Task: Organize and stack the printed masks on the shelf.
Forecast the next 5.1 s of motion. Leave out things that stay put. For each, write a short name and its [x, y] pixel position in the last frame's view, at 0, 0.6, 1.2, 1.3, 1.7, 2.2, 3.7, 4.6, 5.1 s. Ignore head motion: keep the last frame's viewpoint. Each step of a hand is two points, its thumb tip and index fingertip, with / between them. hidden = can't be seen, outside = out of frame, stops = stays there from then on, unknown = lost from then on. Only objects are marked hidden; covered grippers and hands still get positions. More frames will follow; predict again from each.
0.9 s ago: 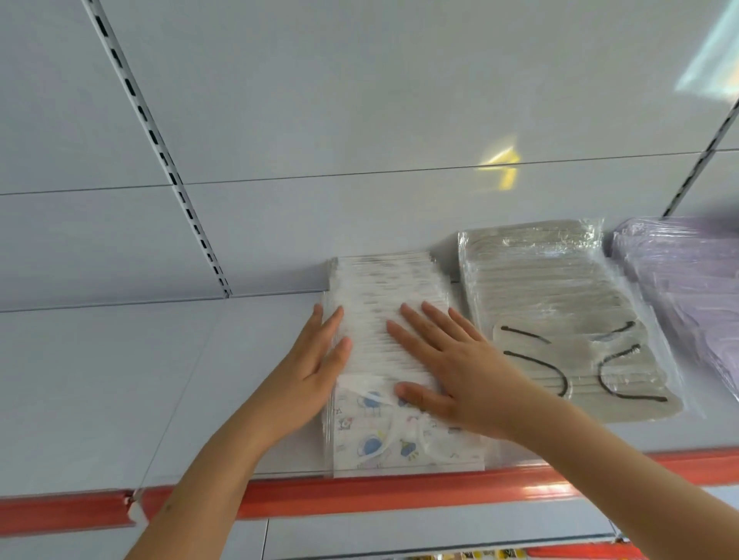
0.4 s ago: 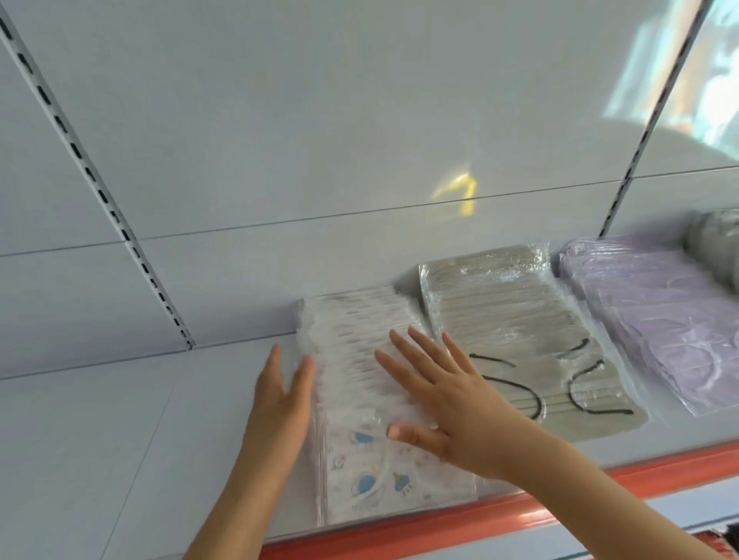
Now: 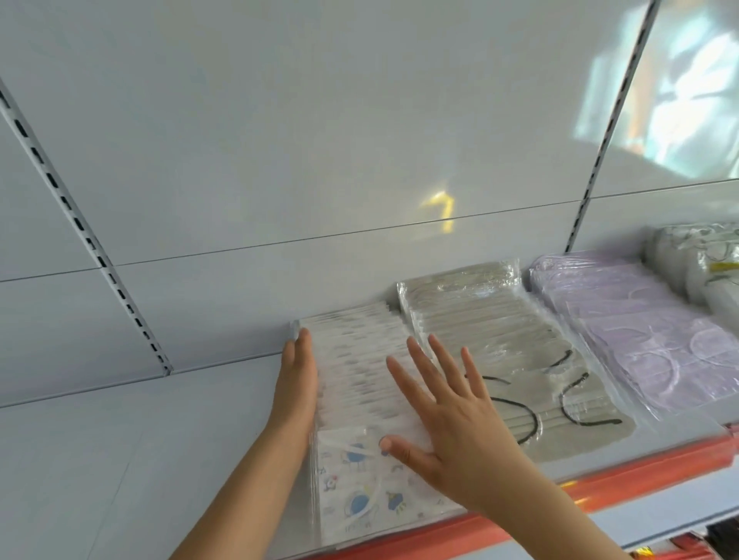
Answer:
stack of white cartoon-printed masks: [367, 425] [391, 418] [399, 409] [386, 395] [386, 395] [386, 395] hidden hidden hidden
left hand: [295, 323]/[308, 335] [321, 308]/[336, 318] [351, 307]/[340, 313] [347, 312]/[323, 308] [494, 311]/[488, 284] [535, 326]/[511, 290] [733, 257]/[718, 236] outside outside
right hand: [376, 445]/[387, 361] [398, 466]/[397, 377] [431, 431]/[430, 357] [441, 416]/[449, 344] [497, 387]/[521, 342] [563, 402]/[593, 356] outside outside outside

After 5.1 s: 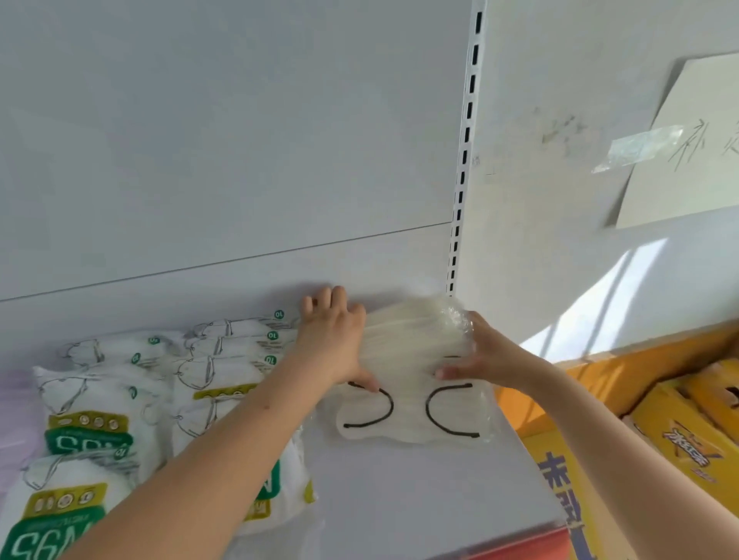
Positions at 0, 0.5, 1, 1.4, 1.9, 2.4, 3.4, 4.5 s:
stack of cream masks with black ear loops: [406, 369] [424, 357] [405, 405] [407, 409] [408, 411] [409, 412] [407, 431] hidden
left hand: [380, 387]/[350, 321] [382, 377]/[373, 299] [401, 361]/[378, 300] [403, 345]/[382, 294] [387, 338]/[361, 298] [388, 328]/[358, 296] [434, 465]/[404, 385] outside
right hand: [433, 374]/[433, 317] [447, 366]/[441, 295] [425, 383]/[422, 322] [423, 343]/[451, 301] [423, 306]/[431, 318] [415, 306]/[415, 324] [428, 383]/[426, 337] outside

